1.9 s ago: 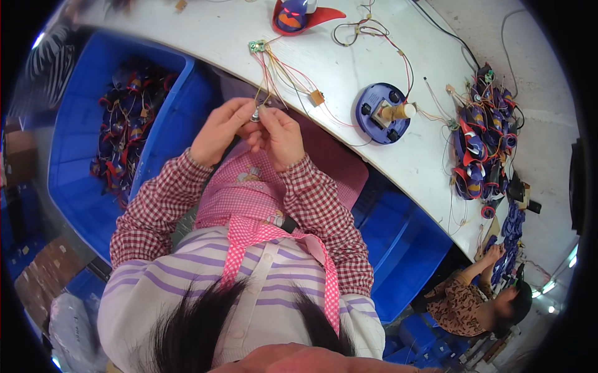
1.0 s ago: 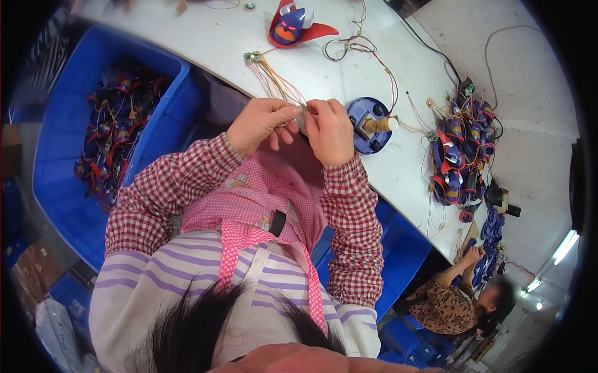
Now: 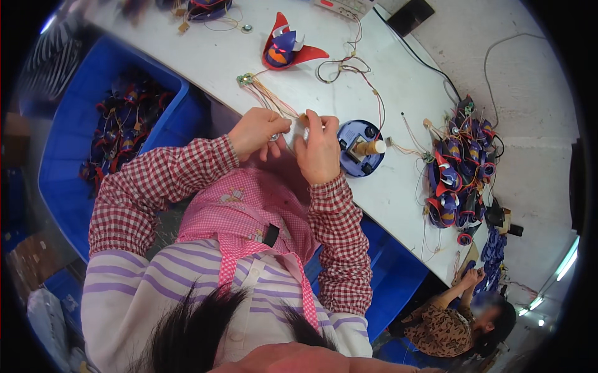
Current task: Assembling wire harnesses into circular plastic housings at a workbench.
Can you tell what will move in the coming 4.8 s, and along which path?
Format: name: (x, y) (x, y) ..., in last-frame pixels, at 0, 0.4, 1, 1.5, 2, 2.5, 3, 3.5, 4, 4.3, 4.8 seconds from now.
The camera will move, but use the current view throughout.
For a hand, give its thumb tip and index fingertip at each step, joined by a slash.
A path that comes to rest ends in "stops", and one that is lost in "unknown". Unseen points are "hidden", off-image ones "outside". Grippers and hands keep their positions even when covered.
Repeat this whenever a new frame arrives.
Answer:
purple horned toy head with red cape: (283, 48) (283, 48) (283, 48) (283, 48) (283, 48) (283, 48) (286, 50) (298, 45) (371, 141) (248, 78) (75, 152)
round purple plastic housing: (359, 148) (359, 148) (359, 148) (359, 148) (354, 145) (363, 146) (363, 144) (363, 144) (361, 159) (254, 117) hidden
wire harness with circuit boards and speaker: (264, 97) (262, 96) (260, 94) (263, 93) (267, 96) (267, 96) (252, 83) (294, 116) (326, 165) (218, 164) hidden
wired test probe with tan handle: (368, 147) (368, 147) (368, 147) (368, 147) (369, 147) (407, 134) (392, 125) stops
left hand: (289, 123)/(286, 134) (291, 122)/(289, 133) (279, 127)/(278, 135) (283, 121)/(281, 130) (343, 164)/(358, 110) (350, 165)/(365, 118) (276, 60)/(281, 27) (296, 58)/(301, 45) (361, 152)/(352, 122) (243, 111)/(259, 62) (88, 158)/(81, 148)
right hand: (301, 132)/(306, 118) (298, 136)/(301, 121) (289, 134)/(291, 128) (290, 130)/(293, 123) (365, 149)/(376, 142) (404, 128)/(406, 126) (265, 114)/(275, 81) (305, 94)/(311, 77) (383, 157)/(390, 143) (322, 99)/(325, 76) (245, 157)/(245, 144)

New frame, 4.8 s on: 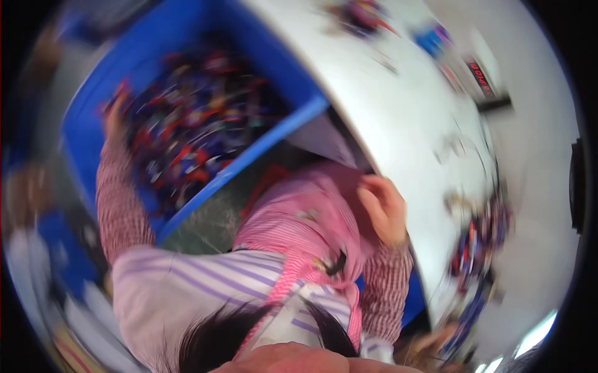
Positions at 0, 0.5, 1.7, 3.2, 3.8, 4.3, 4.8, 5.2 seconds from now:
wired test probe with tan handle: (456, 202) (456, 202) (456, 202) (464, 196) (449, 218) (438, 213) (442, 218) (450, 222)
purple horned toy head with red cape: (463, 268) (463, 268) (454, 301) (434, 121) (434, 131) stops
round purple plastic housing: hidden hidden (454, 299) (428, 204) (429, 206) (430, 204) (441, 218) (441, 218)
wire harness with circuit boards and speaker: hidden hidden hidden (398, 77) (390, 92) (390, 92) (390, 92) (380, 123)
left hand: (133, 107)/(128, 93) (155, 70)/(137, 69) (445, 292)/(460, 299) (427, 146)/(445, 151) (430, 187)/(433, 181) (430, 185)/(434, 179) (420, 161)/(427, 160) (377, 104)/(388, 108)
right hand: (365, 196)/(367, 183) (439, 254)/(443, 248) (455, 304)/(451, 304) (459, 190)/(464, 189) (443, 214)/(452, 214) (434, 211)/(441, 210) (439, 216)/(445, 213) (420, 208)/(431, 199)

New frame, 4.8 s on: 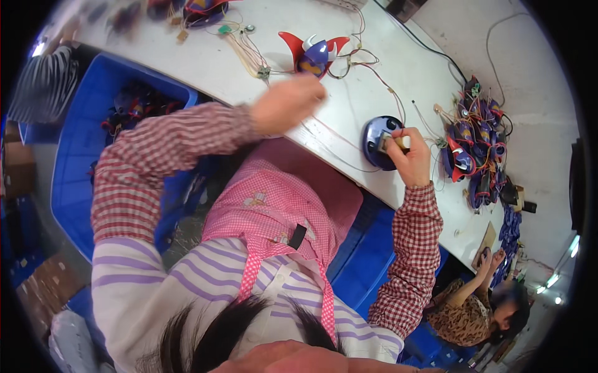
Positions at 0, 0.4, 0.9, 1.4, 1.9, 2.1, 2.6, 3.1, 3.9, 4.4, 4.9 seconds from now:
wire harness with circuit boards and speaker: (249, 54) (264, 85) (258, 87) (262, 86) (292, 116) (289, 117) (286, 121) (295, 123) (307, 122) stops
left hand: (314, 95)/(323, 90) (251, 70)/(265, 67) (230, 72)/(244, 56) (223, 78)/(224, 71) (238, 134)/(252, 132) (237, 146)/(250, 141) (251, 161)/(258, 152) (261, 158)/(262, 160) (276, 159)/(274, 163) stops
right hand: (388, 142)/(396, 136) (341, 143)/(351, 127) (284, 96)/(288, 94) (293, 96)/(300, 84) (247, 148)/(254, 127) (244, 151)/(253, 134) (265, 166)/(266, 147) (272, 173)/(281, 156) (284, 172)/(287, 165) unknown

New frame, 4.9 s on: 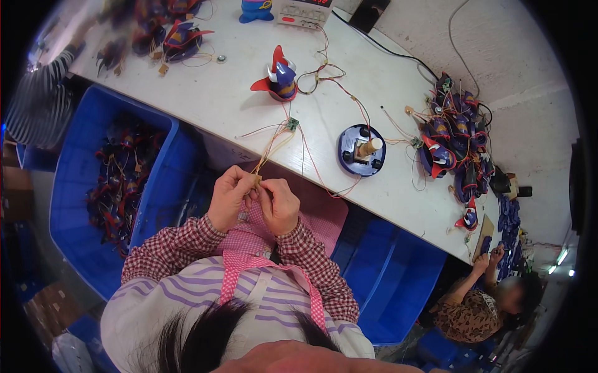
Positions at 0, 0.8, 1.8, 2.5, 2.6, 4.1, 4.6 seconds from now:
wired test probe with tan handle: (369, 147) (369, 147) (389, 113) (394, 118) stops
purple horned toy head with red cape: (281, 79) (281, 79) (281, 79) (297, 67) (299, 66) (344, 133) (92, 134)
round purple plastic housing: (362, 150) (362, 150) (362, 150) (362, 150) (362, 150) (342, 149) (113, 136)
wire harness with circuit boards and speaker: (276, 142) (290, 107) (290, 107) (288, 106) (289, 106) (294, 178) (109, 187)
left hand: (251, 178)/(252, 181) (244, 104)/(249, 86) (291, 146)/(287, 118) (301, 83)/(289, 67) (302, 81)/(291, 70) (329, 154)/(325, 124) (100, 151)/(101, 127)

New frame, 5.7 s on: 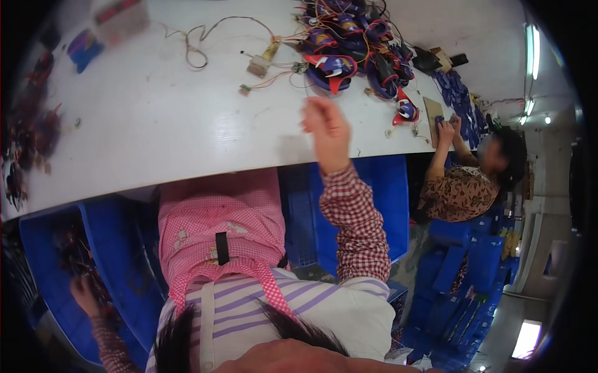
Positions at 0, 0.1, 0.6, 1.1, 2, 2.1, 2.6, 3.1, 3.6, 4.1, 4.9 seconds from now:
wired test probe with tan handle: (263, 59) (263, 59) (263, 59) (263, 59) (263, 59) (263, 59) (263, 59) (268, 65) (240, 74) (223, 115) (215, 119)
purple horned toy head with red cape: (330, 71) (330, 71) (324, 56) (350, 73) (114, 118) (113, 124) (107, 109) (98, 115) stops
round purple plastic housing: hidden hidden hidden (339, 91) (286, 153) (250, 145) (225, 119) (225, 125) (227, 121) (220, 121) (215, 123)
wire harness with circuit boards and speaker: (269, 80) (269, 80) hidden hidden (141, 151) (131, 144) (133, 127) (133, 127) (133, 127) (133, 127) (143, 116)
round purple plastic housing: hidden hidden hidden (352, 116) (352, 103) stops
left hand: (84, 278)/(81, 275) (83, 245)/(78, 236) (328, 87)/(328, 53) (356, 90)/(348, 64) (99, 137)/(116, 100) (100, 136)/(115, 108) (113, 126)/(120, 110) (197, 116)/(192, 108) (199, 110)/(197, 104) (198, 112)/(198, 104) (146, 101)/(141, 94)
right hand: (308, 112)/(307, 101) (356, 90)/(356, 84) (342, 80)/(336, 80) (371, 110)/(366, 114) (313, 134)/(303, 121) (274, 131)/(264, 123) (258, 78)/(265, 80) (268, 47)/(280, 55) (239, 54)/(255, 60) (219, 113)/(232, 111) (217, 114)/(232, 103)

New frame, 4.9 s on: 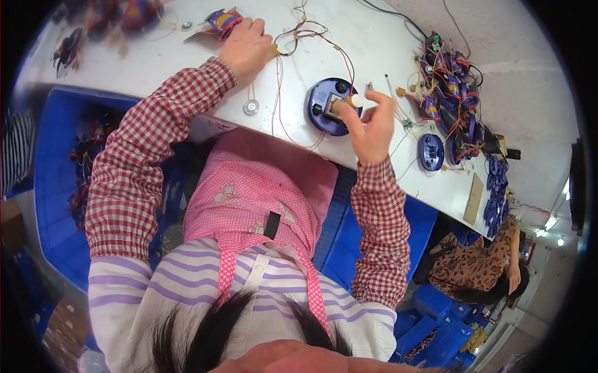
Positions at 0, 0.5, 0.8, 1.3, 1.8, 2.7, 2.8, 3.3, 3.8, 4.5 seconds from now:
wire harness with circuit boards and speaker: (266, 58) (250, 75) (247, 77) (254, 73) (246, 65) (239, 64) (241, 64) (241, 69) stops
left hand: (274, 47)/(273, 38) (243, 74)/(247, 70) (240, 76)/(243, 74) (244, 72)/(253, 67) (215, 67)/(224, 53) (195, 60)/(198, 51) (196, 63)/(199, 54) (205, 93)/(212, 87) (216, 97)/(222, 88) (228, 103)/(236, 92)
right hand: (349, 102)/(366, 101) (268, 72)/(266, 71) (254, 70)/(248, 77) (264, 65)/(257, 71) (262, 69)/(264, 64) (265, 64)/(264, 63) (266, 64)/(265, 62) (265, 64)/(265, 61) (263, 67)/(263, 63) (261, 67)/(261, 62)

